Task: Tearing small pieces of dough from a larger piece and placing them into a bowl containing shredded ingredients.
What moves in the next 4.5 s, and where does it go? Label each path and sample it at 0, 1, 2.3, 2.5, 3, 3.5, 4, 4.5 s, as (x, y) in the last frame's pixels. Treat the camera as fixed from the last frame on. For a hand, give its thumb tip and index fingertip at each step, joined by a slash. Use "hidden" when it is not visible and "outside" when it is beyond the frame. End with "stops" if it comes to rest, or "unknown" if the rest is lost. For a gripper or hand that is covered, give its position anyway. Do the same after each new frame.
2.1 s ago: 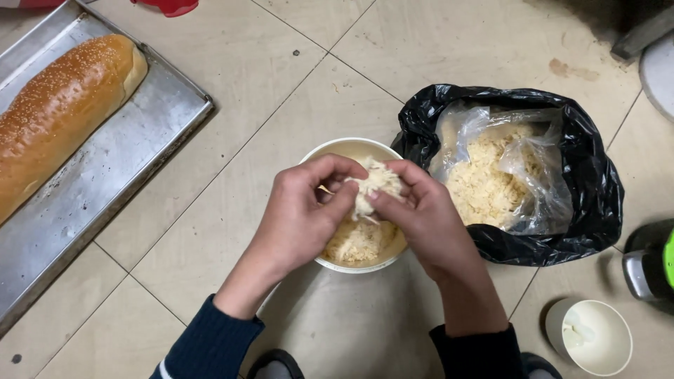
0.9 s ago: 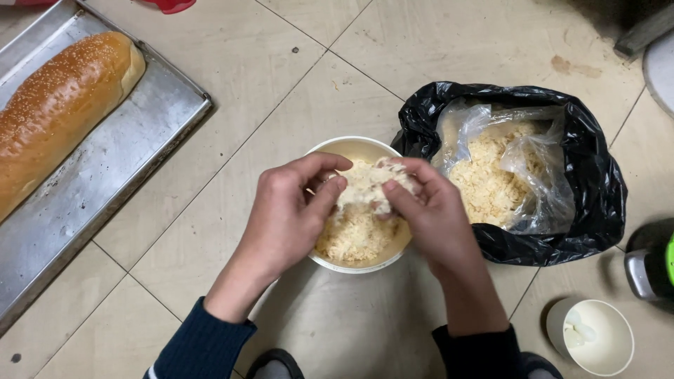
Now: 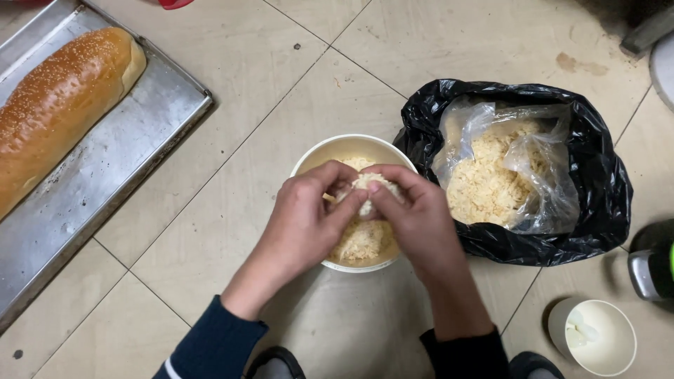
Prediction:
clump of pale shredded dough: (370, 191) (378, 194) (365, 192) (374, 194) (378, 189) (369, 189) (386, 192) (388, 186)
left hand: (362, 197)/(358, 187) (340, 176)/(336, 196) (359, 206)/(356, 174) (342, 189)/(346, 187) (334, 181)/(343, 182) (357, 201)/(356, 190) (338, 187)/(348, 175) (338, 190)/(342, 199)
right hand: (372, 188)/(367, 173) (386, 184)/(377, 171) (383, 186)/(365, 170) (381, 194)/(375, 174) (401, 179)/(388, 167) (371, 187)/(369, 176) (377, 191)/(374, 178) (391, 188)/(380, 165)

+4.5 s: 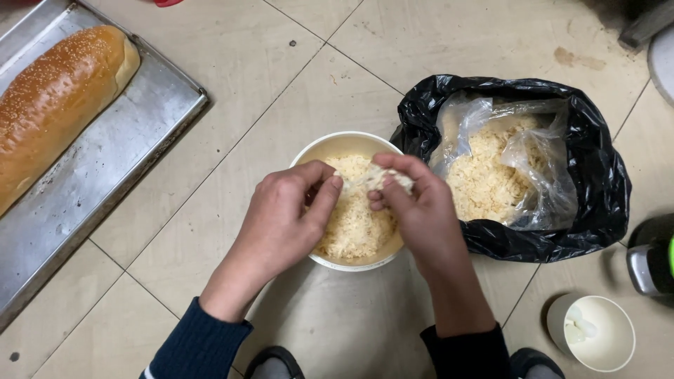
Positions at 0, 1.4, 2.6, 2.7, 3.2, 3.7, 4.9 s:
clump of pale shredded dough: (384, 182) (361, 198) (358, 191) (381, 188) hidden hidden hidden
left hand: (334, 187)/(338, 196) (357, 205)/(358, 176) (348, 184)/(350, 180) (332, 175)/(340, 171) (324, 183)/(344, 166) (338, 179)/(337, 188) (351, 196)/(350, 200)
right hand: (388, 184)/(377, 161) (374, 196)/(361, 172) (371, 186)/(371, 168) (388, 181)/(387, 162) (395, 186)/(380, 170) (534, 150)/(525, 143) (526, 174)/(526, 176)

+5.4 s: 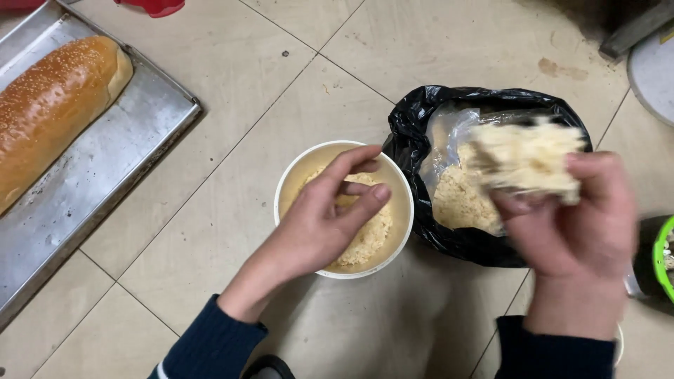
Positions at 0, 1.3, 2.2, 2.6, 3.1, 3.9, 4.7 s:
clump of pale shredded dough: (527, 158) (375, 194) (366, 200) (357, 204) (375, 197) (368, 190) (355, 195)
left hand: (384, 193)/(379, 150) (332, 190)/(346, 158) (340, 181)/(331, 201) (348, 209)/(352, 189) (325, 186)/(341, 159) (325, 189)/(332, 185) (335, 205)/(341, 191)
right hand: (567, 164)/(529, 139) (375, 186)/(363, 162) (349, 200)/(345, 193) (365, 185)/(353, 165) (361, 194)/(357, 182) (373, 193)/(366, 167) (358, 201)/(351, 166)

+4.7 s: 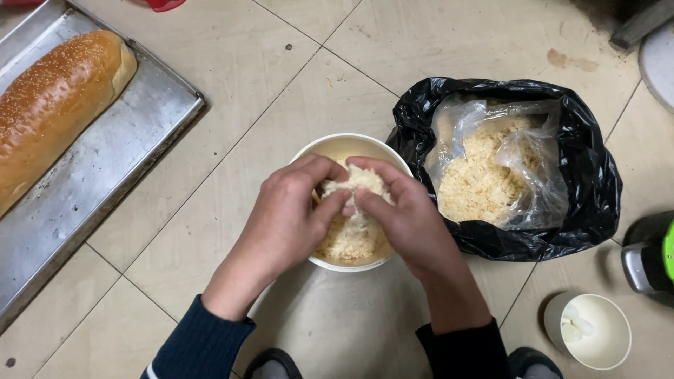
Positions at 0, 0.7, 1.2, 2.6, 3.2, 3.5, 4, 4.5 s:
clump of pale shredded dough: (359, 191) (365, 185) (366, 191) (371, 194) (373, 190) (386, 187) (371, 191) (371, 195)
left hand: (339, 201)/(345, 186) (333, 181)/(345, 164) (335, 185)/(343, 178) (338, 197)/(339, 210) (332, 186)/(334, 203) (328, 188)/(330, 191) (344, 196)/(346, 182) (341, 192)/(346, 194)
right hand: (363, 196)/(355, 162) (381, 175)/(364, 163) (361, 185)/(355, 173) (362, 189)/(351, 185) (367, 186)/(356, 168) (382, 180)/(371, 173) (365, 184)/(355, 168) (366, 181)/(357, 177)

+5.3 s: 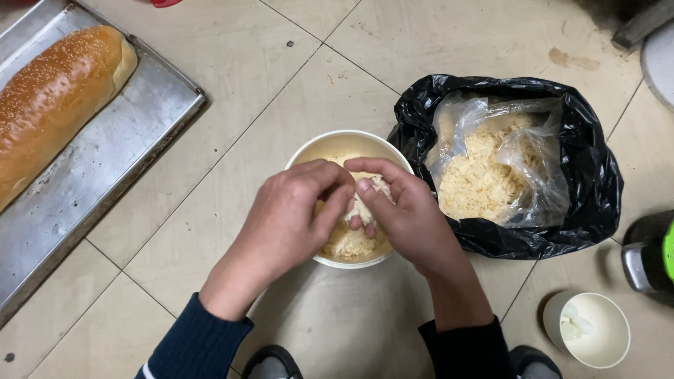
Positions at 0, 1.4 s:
clump of pale shredded dough: (369, 199) (384, 189)
left hand: (346, 195)/(345, 201) (326, 186)/(330, 185)
right hand: (357, 187)/(344, 170) (370, 181)/(364, 175)

